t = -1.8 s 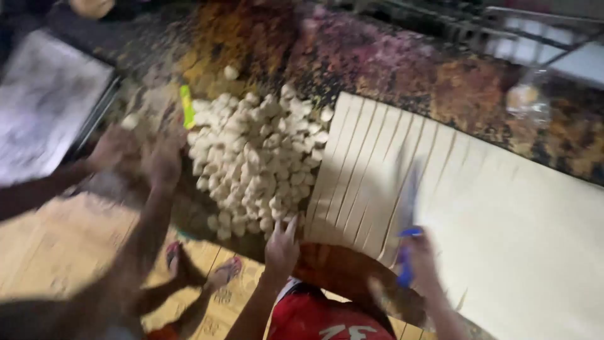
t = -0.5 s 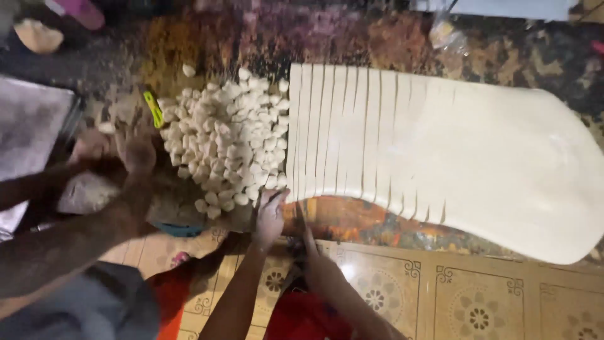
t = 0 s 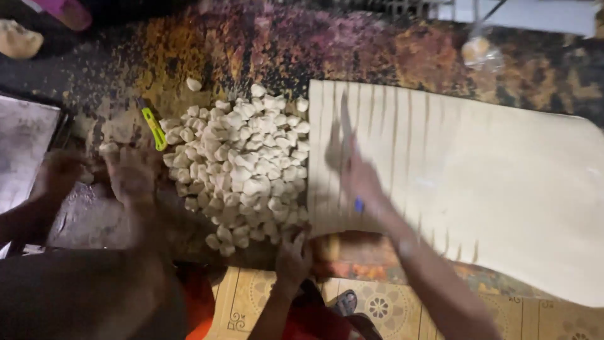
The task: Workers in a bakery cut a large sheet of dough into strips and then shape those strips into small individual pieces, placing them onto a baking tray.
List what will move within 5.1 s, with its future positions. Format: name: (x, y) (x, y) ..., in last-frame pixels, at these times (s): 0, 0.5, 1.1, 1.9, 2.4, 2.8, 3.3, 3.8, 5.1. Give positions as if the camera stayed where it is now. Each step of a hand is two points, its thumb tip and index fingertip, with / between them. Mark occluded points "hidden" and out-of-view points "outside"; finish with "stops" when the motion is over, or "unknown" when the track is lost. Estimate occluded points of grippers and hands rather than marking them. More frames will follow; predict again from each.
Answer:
blue-handled knife: (350, 146) (340, 211) (376, 196) (409, 316) (386, 133) (371, 169) (413, 272) (390, 103) (396, 151)
left hand: (306, 240)/(308, 228) (308, 238)/(306, 225) (309, 238)/(310, 227) (311, 238)/(316, 226) (310, 233)/(310, 217) (312, 229)/(313, 218) (315, 235)/(314, 223) (313, 228)/(308, 216) (316, 227)/(312, 217)
right hand: (348, 167)/(355, 131) (336, 216)/(340, 184) (367, 220)/(375, 177) (363, 315)/(371, 270) (356, 146)/(384, 114) (356, 183)/(363, 154) (392, 275)/(397, 247) (381, 116)/(385, 117) (380, 174)/(380, 164)

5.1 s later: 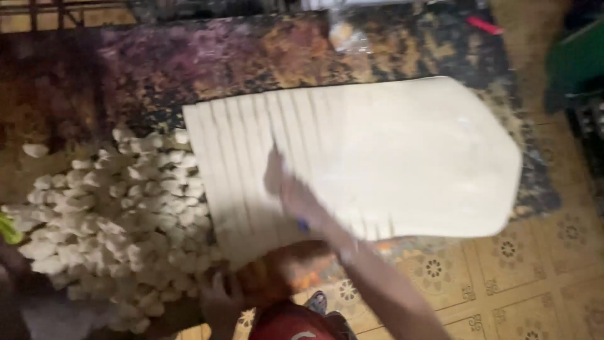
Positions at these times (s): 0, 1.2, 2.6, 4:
blue-handled knife: (283, 170) (301, 189) (395, 174) (395, 174)
bunch of long dough strips: (210, 184) (210, 184) (225, 181) (301, 188)
left hand: (231, 272)/(224, 264) (231, 269)/(225, 259) (201, 133)/(209, 129) (258, 271)/(255, 258)
right hand: (285, 191)/(283, 180) (307, 202)/(303, 174) (259, 179)/(254, 171) (281, 266)/(270, 259)

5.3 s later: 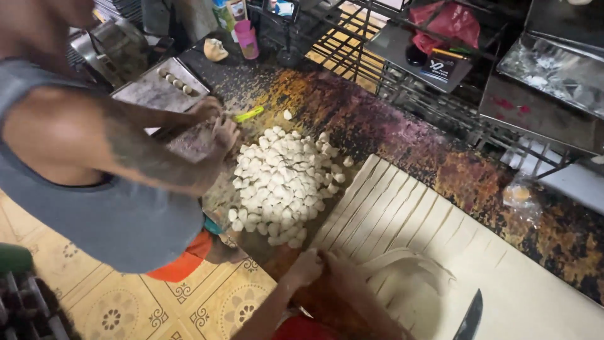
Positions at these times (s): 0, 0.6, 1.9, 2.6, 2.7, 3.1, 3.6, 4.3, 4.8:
bunch of long dough strips: (394, 257) (395, 256) (407, 268) (403, 276) (401, 275) (398, 277) (388, 275) stops
left hand: (322, 261)/(324, 263) (313, 213)/(302, 199) (332, 246)/(327, 261) (335, 246)/(331, 260) (331, 242)/(325, 256) (335, 242)/(333, 246) (324, 223)/(319, 230) (328, 232)/(322, 244) (334, 257)/(332, 262)
right hand: (319, 274)/(322, 260) (325, 253)/(326, 236) (337, 270)/(338, 274) (344, 268)/(337, 264) (338, 269)/(336, 274) (334, 255)/(336, 235) (324, 261)/(332, 272) (319, 262)/(326, 274) (339, 268)/(337, 260)

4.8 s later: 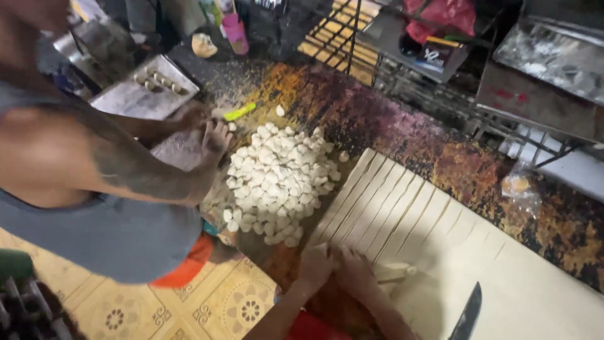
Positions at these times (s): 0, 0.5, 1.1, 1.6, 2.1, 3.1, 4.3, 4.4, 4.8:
bunch of long dough strips: (387, 273) (385, 268) (375, 268) (377, 274) (357, 284) (345, 266) (323, 262) (329, 248) (333, 253)
left hand: (332, 252)/(330, 258) (330, 222)/(321, 204) (322, 217)/(317, 219) (333, 241)/(330, 254) (324, 236)/(323, 220) (332, 247)/(331, 254) (319, 221)/(313, 216) (323, 230)/(311, 203) (331, 249)/(332, 254)
right hand: (337, 264)/(335, 256) (333, 241)/(337, 224) (327, 257)/(331, 260) (330, 260)/(333, 257) (324, 243)/(321, 226) (342, 261)/(337, 252) (316, 262)/(322, 270) (329, 253)/(330, 257) (333, 270)/(332, 254)

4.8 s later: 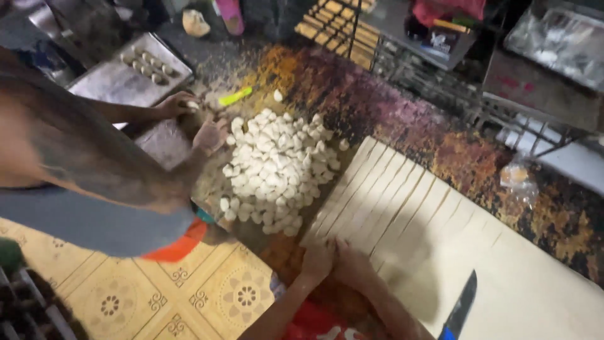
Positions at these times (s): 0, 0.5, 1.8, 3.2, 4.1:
bunch of long dough strips: (343, 187) (343, 187) (343, 187) (281, 191) (398, 260)
left hand: (332, 244)/(333, 249) (312, 202)/(297, 193) (320, 215)/(321, 216) (264, 200)/(272, 191) (343, 253)/(334, 267)
right hand: (335, 265)/(335, 249) (301, 263)/(308, 253) (361, 269)/(356, 262) (308, 208)/(320, 211) (337, 289)/(335, 281)

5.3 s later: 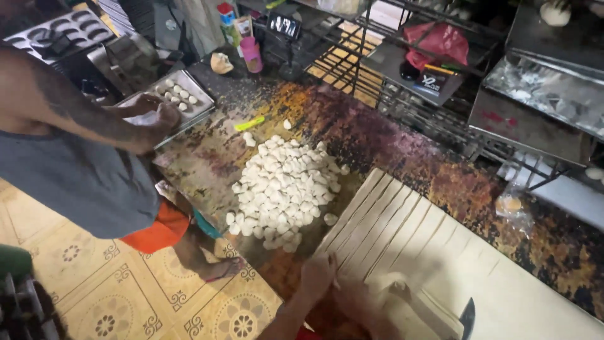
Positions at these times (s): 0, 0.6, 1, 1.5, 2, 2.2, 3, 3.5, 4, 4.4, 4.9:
bunch of long dough strips: (396, 283) (401, 285) (411, 302) (409, 298) (413, 305) (414, 310) (410, 311) (404, 304) (398, 315) (390, 302) (381, 303)
left hand: (332, 252)/(326, 262) (337, 267)/(334, 282) (325, 231)/(313, 215) (333, 262)/(329, 277) (340, 274)/(338, 275) (339, 265)/(336, 276) (338, 260)/(332, 274) (333, 274)/(333, 275) (325, 232)/(314, 219) (341, 269)/(337, 279) (336, 255)/(327, 245)
right hand: (331, 286)/(332, 270) (332, 287)/(337, 280) (327, 269)/(336, 267) (339, 284)/(339, 289) (349, 284)/(338, 266) (351, 287)/(343, 283) (342, 283)/(341, 292) (340, 284)/(335, 266) (329, 270)/(334, 270) (338, 284)/(341, 281) (336, 258)/(332, 254)

